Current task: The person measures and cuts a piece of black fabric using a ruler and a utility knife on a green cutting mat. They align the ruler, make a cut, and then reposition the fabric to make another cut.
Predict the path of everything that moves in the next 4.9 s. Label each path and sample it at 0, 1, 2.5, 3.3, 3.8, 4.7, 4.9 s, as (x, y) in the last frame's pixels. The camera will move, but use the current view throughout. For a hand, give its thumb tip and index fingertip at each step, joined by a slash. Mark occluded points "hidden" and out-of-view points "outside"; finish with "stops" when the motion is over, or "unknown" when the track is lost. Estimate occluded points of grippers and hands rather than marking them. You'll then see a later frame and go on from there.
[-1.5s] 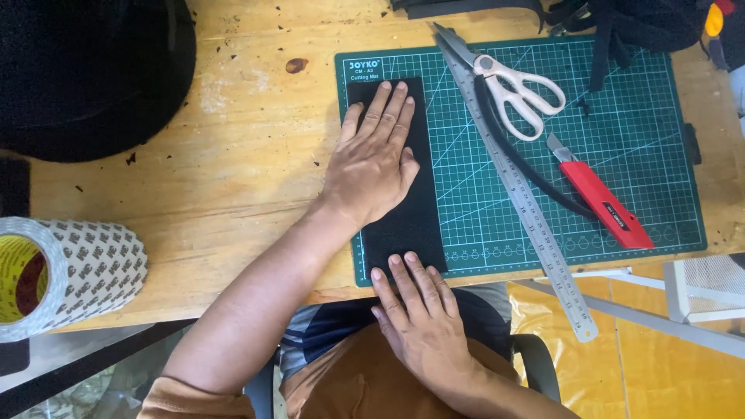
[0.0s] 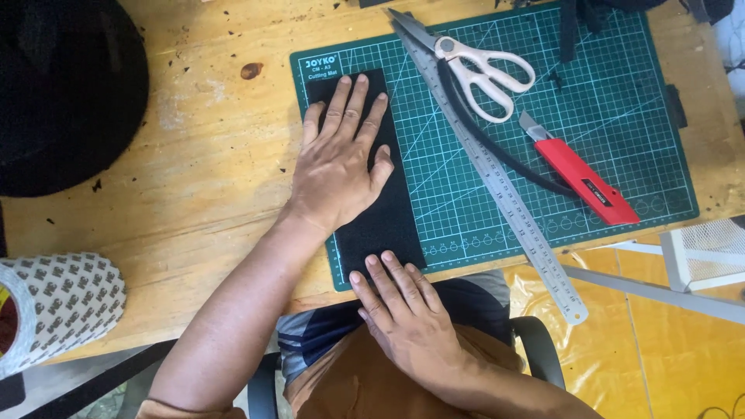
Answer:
left hand: (390, 144)/(382, 94) (388, 146)/(383, 95) (387, 144)/(383, 93) (391, 143)/(384, 93) (391, 145)/(384, 94) (393, 148)/(384, 94) (395, 153)/(385, 111)
right hand: (363, 308)/(353, 274) (362, 311)/(361, 273) (370, 316)/(369, 283) stops

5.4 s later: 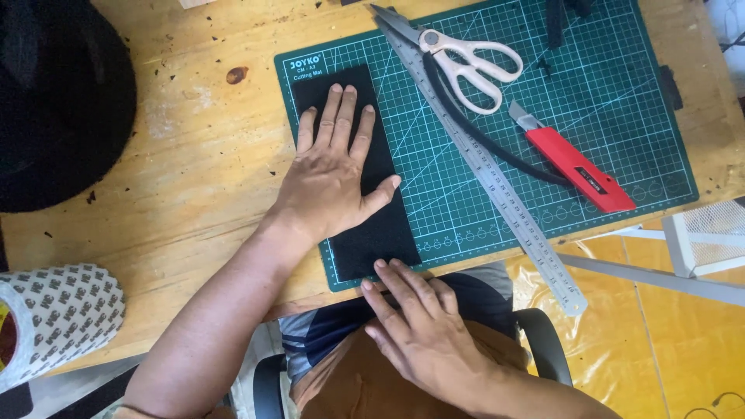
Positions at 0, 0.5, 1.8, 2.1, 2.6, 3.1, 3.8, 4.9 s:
steel ruler: (481, 166) (482, 167) (389, 206) (391, 210) (387, 204) (385, 208) stops
left hand: (401, 177)/(369, 106) (398, 178)/(370, 108) (377, 167)/(363, 102) (366, 173)/(358, 113) (367, 168)/(354, 105) (388, 170)/(368, 102) (381, 171)/(372, 105) (386, 174)/(371, 115)
right hand: (369, 329)/(365, 281) (512, 272)/(530, 230) (422, 328)/(425, 275) (413, 332)/(420, 274) (410, 330)/(422, 270) (405, 334)/(419, 274) (414, 333)/(418, 278) (417, 331)/(420, 276)

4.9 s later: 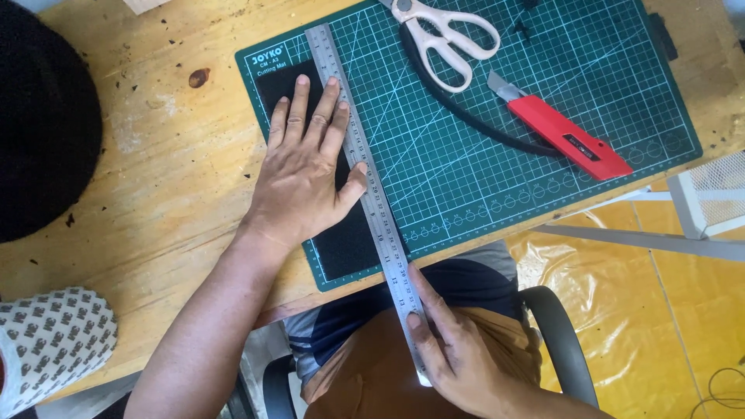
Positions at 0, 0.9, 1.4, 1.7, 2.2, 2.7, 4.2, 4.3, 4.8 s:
left hand: (366, 164)/(345, 103) (367, 164)/(347, 102) (367, 166)/(345, 106) (366, 166)/(346, 105) (366, 164)/(345, 105) (367, 166)/(345, 105) (390, 220)/(347, 104) stops
right hand: (414, 323)/(414, 266) (413, 324)/(414, 268) (394, 321)/(387, 281) (387, 314)/(378, 272) (391, 313)/(379, 271) (392, 313)/(382, 272) (439, 306)/(437, 286) (488, 234)/(486, 220) (554, 131)/(574, 93)

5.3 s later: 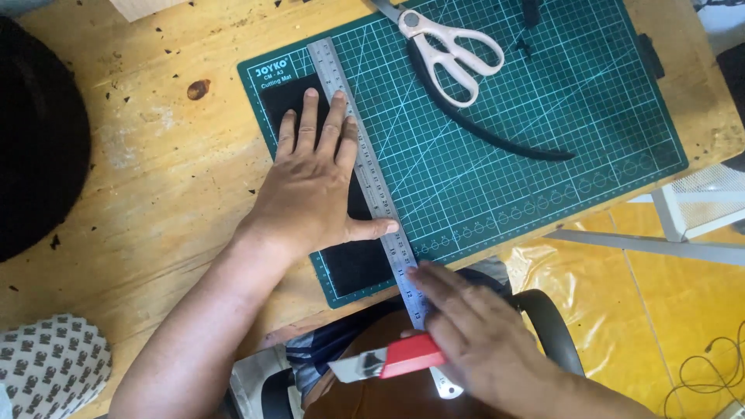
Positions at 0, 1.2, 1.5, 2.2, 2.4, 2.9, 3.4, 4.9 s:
red utility knife: (410, 354) (397, 351) (401, 356) (454, 303) (445, 301) (430, 294) stops
left hand: (399, 231)/(353, 117) (411, 263)/(372, 180) (412, 267)/(371, 182) (411, 276)/(372, 183) (410, 275)/(372, 182) stops
right hand: (417, 335)/(434, 332) (419, 337)/(427, 323) (422, 341)/(419, 315) (460, 346)/(462, 279) (443, 344)/(449, 281) (428, 335)/(433, 275) (427, 331)/(431, 271) (425, 341)/(428, 287)

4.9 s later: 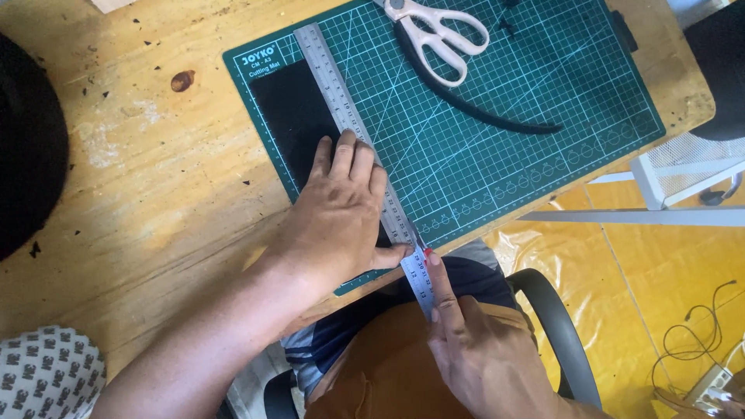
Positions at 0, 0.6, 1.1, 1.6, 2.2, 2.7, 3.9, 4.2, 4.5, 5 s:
red utility knife: (438, 274) (442, 285) (457, 304) (461, 312) (452, 282) (439, 266) (459, 311) (474, 313) (497, 179) (490, 151)
left hand: (414, 254)/(375, 161) (414, 254)/(371, 158) (413, 256)/(368, 160) (413, 252)/(368, 158) (414, 254)/(368, 158) (417, 255)/(370, 160) (415, 253)/(371, 159) (417, 252)/(373, 160) (413, 253)/(379, 150) (399, 256)/(377, 150)
right hand: (437, 319)/(437, 263) (443, 326)/(440, 273) (452, 336)/(444, 281) (454, 343)/(450, 289) (452, 322)/(455, 267) (434, 315)/(437, 253) (453, 346)/(449, 294) (482, 356)/(479, 288) (494, 212)/(491, 171) (409, 262)/(424, 197)

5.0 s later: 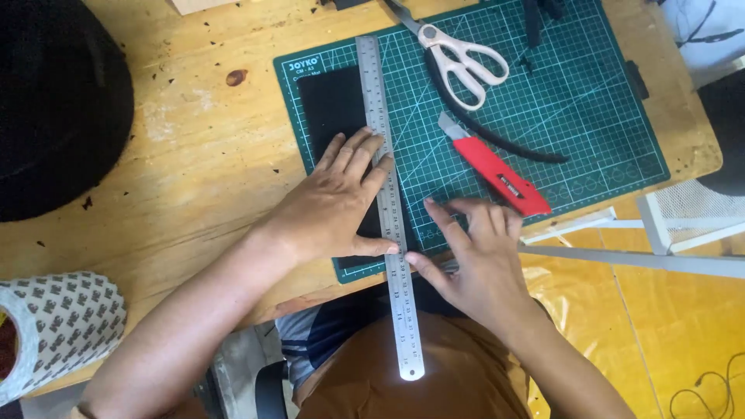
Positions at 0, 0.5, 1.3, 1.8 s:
steel ruler: (390, 207) (387, 206) (397, 198) (420, 158)
black rectangular fabric piece: (354, 170) (351, 167) (350, 167) (325, 145)
left hand: (399, 255)/(392, 156) (395, 253)/(389, 154) (372, 173)/(302, 111) (337, 155)/(274, 106)
right hand: (408, 260)/(429, 203) (418, 239)/(419, 214) (428, 310)/(427, 281) (429, 233)/(448, 198)

